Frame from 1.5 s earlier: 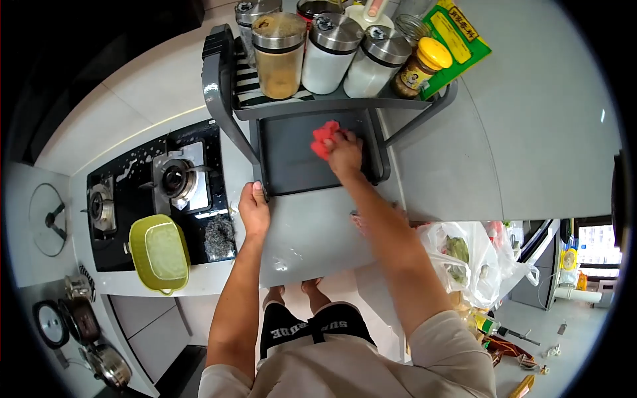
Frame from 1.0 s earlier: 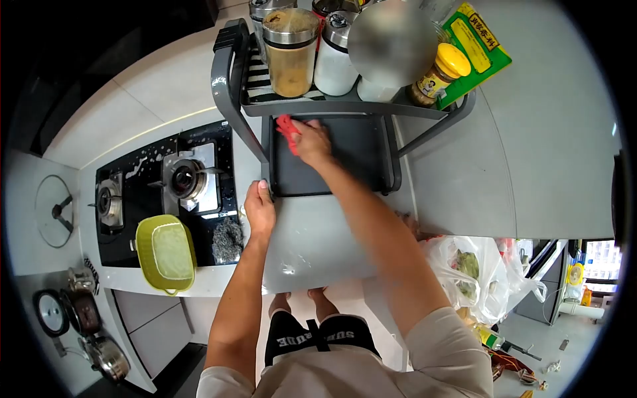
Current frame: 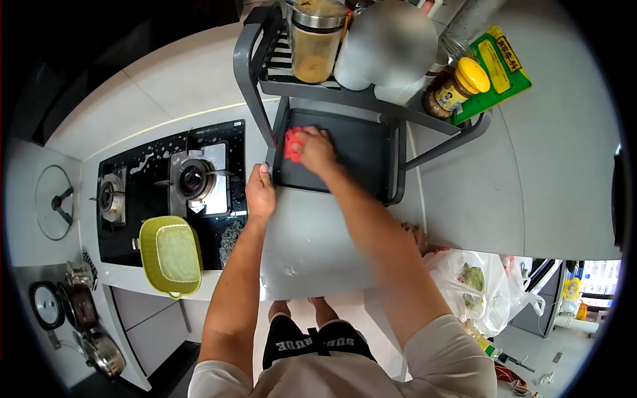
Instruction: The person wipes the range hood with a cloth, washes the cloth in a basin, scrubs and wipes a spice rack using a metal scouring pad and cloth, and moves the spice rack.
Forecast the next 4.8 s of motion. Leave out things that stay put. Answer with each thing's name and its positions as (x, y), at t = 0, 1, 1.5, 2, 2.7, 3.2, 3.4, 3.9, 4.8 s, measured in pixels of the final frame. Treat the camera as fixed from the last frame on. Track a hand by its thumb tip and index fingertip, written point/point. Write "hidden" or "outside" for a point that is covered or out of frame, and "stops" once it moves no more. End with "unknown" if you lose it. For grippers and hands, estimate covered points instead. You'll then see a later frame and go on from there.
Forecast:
red cloth: (294, 144) (285, 143) (276, 117) (281, 144) (276, 147) (269, 130) (274, 151) (265, 132) (245, 110)
right hand: (295, 147)/(294, 143) (286, 149)/(281, 140) (280, 118)/(276, 113) (284, 136)/(277, 131) (286, 138)/(274, 130) (276, 122)/(279, 110) (278, 151)/(279, 138) (263, 126)/(268, 115) (253, 112)/(259, 105)

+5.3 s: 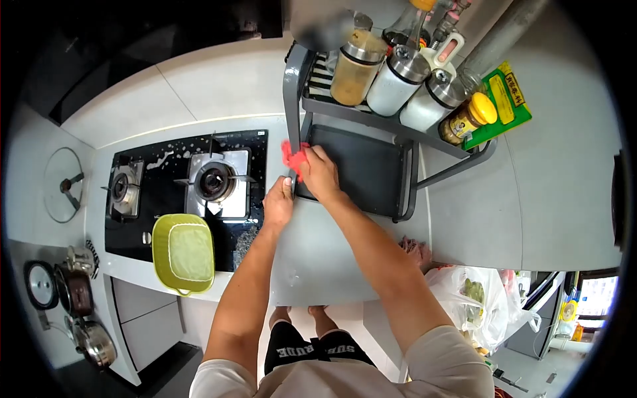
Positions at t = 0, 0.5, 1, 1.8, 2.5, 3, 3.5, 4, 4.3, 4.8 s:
red cloth: (294, 159) (293, 153) (285, 121) (301, 151) (282, 129) (335, 126) (356, 185) (339, 169) (328, 146) (328, 137)
left hand: (289, 178)/(288, 187) (290, 178)/(289, 187) (288, 180)/(288, 190) (288, 178)/(287, 184) (287, 180)/(285, 185) (287, 177)/(284, 181) (287, 183)/(286, 181) (297, 173)/(292, 171) (297, 166)/(287, 165) (294, 163)/(295, 177)
right hand: (298, 157)/(299, 148) (299, 151)/(300, 139) (299, 125)/(303, 119) (303, 160)/(306, 144) (295, 134)/(289, 128) (348, 130)/(349, 123) (366, 180)/(371, 168) (342, 170)/(343, 163) (325, 150)/(325, 139) (334, 143)/(329, 132)

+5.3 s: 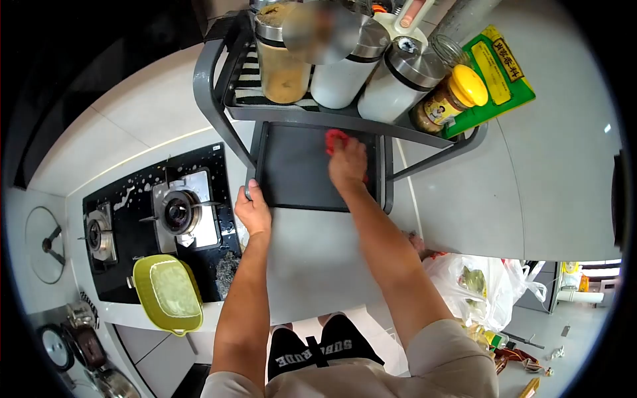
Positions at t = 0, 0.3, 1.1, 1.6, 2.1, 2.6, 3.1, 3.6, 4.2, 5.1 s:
red cloth: (337, 144) (315, 141) (332, 194) (337, 188) (311, 194) (293, 193) (270, 189) (304, 220) (266, 203) (283, 212)
right hand: (337, 151)/(337, 139) (312, 148)/(314, 140) (327, 194)/(329, 183) (345, 200)/(343, 183) (322, 202)/(321, 189) (299, 196)/(302, 181) (282, 203)/(271, 184) (300, 208)/(284, 207) (268, 193)/(264, 191) (271, 198)/(271, 200)

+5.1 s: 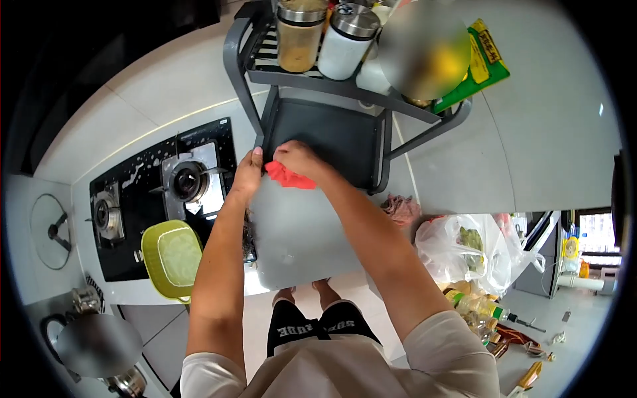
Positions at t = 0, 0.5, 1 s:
red cloth: (289, 175) (298, 224) (298, 224)
left hand: (257, 147)/(261, 159) (252, 138)/(239, 123) (251, 111)/(250, 112)
right hand: (278, 162)/(278, 165) (388, 171)/(398, 161) (422, 132)/(428, 125)

